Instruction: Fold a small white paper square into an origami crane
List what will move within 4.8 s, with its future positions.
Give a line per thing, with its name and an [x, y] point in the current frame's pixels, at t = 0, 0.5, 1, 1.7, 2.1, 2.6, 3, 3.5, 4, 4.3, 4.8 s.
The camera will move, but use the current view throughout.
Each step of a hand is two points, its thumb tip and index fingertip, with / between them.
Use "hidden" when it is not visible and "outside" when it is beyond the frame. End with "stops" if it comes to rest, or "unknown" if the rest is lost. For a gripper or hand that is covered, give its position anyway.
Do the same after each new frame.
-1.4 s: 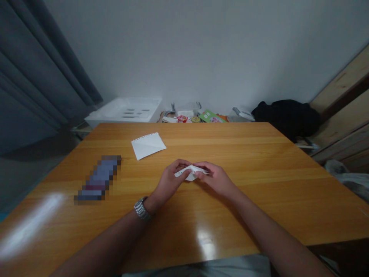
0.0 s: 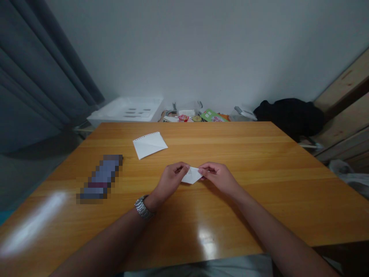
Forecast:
folded white origami paper: [192, 175] [193, 180] [193, 178] [192, 175] [190, 178] [189, 183] [189, 185] [188, 186] [189, 181] [192, 173] [196, 179]
left hand: [190, 166]/[191, 172] [193, 171]/[192, 174] [192, 170]/[192, 174] [192, 170]/[189, 173] [192, 172]/[191, 174] [195, 174]/[195, 177] [196, 176]/[195, 179] [196, 175]/[195, 179] [194, 173]/[193, 176] [190, 168]/[189, 171] [194, 173]/[193, 175]
right hand: [199, 171]/[197, 173] [197, 174]/[195, 176] [197, 174]/[197, 177] [200, 171]/[199, 176] [201, 170]/[199, 175] [200, 171]/[199, 177] [199, 173]/[199, 178] [198, 174]/[198, 177] [201, 171]/[200, 178] [206, 164]/[205, 171] [200, 173]/[200, 176]

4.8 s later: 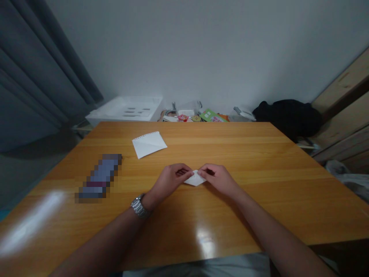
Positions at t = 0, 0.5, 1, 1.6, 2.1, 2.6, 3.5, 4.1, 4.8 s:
folded white origami paper: [195, 178] [199, 181] [201, 177] [197, 173] [196, 172] stops
left hand: [193, 173]/[193, 175] [192, 173]/[191, 176] [190, 168]/[186, 175] [191, 177]/[196, 173] [197, 188]/[199, 175] [195, 190]/[198, 174] [196, 191]/[199, 179] [190, 188]/[190, 173] [188, 183]/[195, 172]
right hand: [200, 172]/[199, 176] [200, 173]/[198, 176] [201, 169]/[201, 173] [200, 168]/[197, 168] [196, 178]/[194, 164] [197, 183]/[196, 166] [200, 178]/[199, 161] [197, 183]/[196, 165] [196, 187]/[197, 166]

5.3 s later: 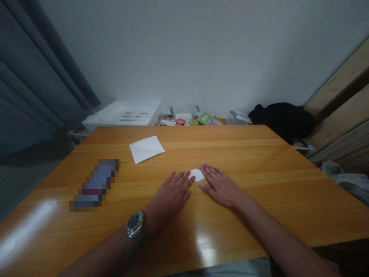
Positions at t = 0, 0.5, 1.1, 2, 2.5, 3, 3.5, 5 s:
left hand: [190, 191]/[195, 178] [192, 190]/[195, 178] [195, 185]/[195, 180] [194, 179]/[194, 180] [193, 177]/[193, 177] [194, 180]/[194, 179] [190, 184]/[193, 178] [190, 182]/[192, 174]
right hand: [202, 186]/[200, 168] [203, 182]/[199, 168] [200, 183]/[194, 181] [198, 179]/[197, 181] [198, 177]/[197, 179] [200, 186]/[195, 181] [203, 185]/[195, 176] [201, 184]/[193, 177]

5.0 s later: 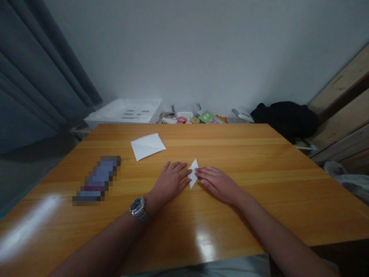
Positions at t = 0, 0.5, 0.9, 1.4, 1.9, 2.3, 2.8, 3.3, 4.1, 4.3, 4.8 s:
left hand: [190, 180]/[192, 172] [191, 181]/[192, 175] [188, 182]/[192, 174] [187, 181]/[192, 172] [194, 187]/[196, 175] [194, 186]/[196, 176] [193, 182]/[195, 176] [194, 181]/[195, 180] [193, 177]/[192, 179] stops

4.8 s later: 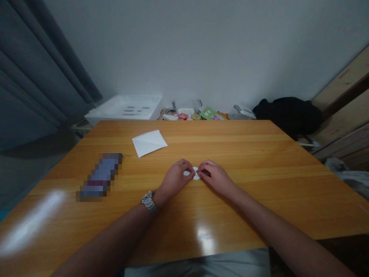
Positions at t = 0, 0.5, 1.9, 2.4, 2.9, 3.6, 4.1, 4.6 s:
left hand: [194, 173]/[194, 174] [196, 175]/[195, 174] [192, 180]/[197, 177] [194, 180]/[197, 176] [190, 180]/[196, 177] [191, 184]/[197, 176] [191, 184]/[198, 176] [186, 187]/[193, 178]
right hand: [199, 173]/[198, 174] [199, 174]/[199, 176] [204, 178]/[196, 174] [203, 182]/[196, 176] [209, 182]/[201, 176] [209, 183]/[202, 178] [202, 177]/[204, 177] [201, 179]/[197, 173]

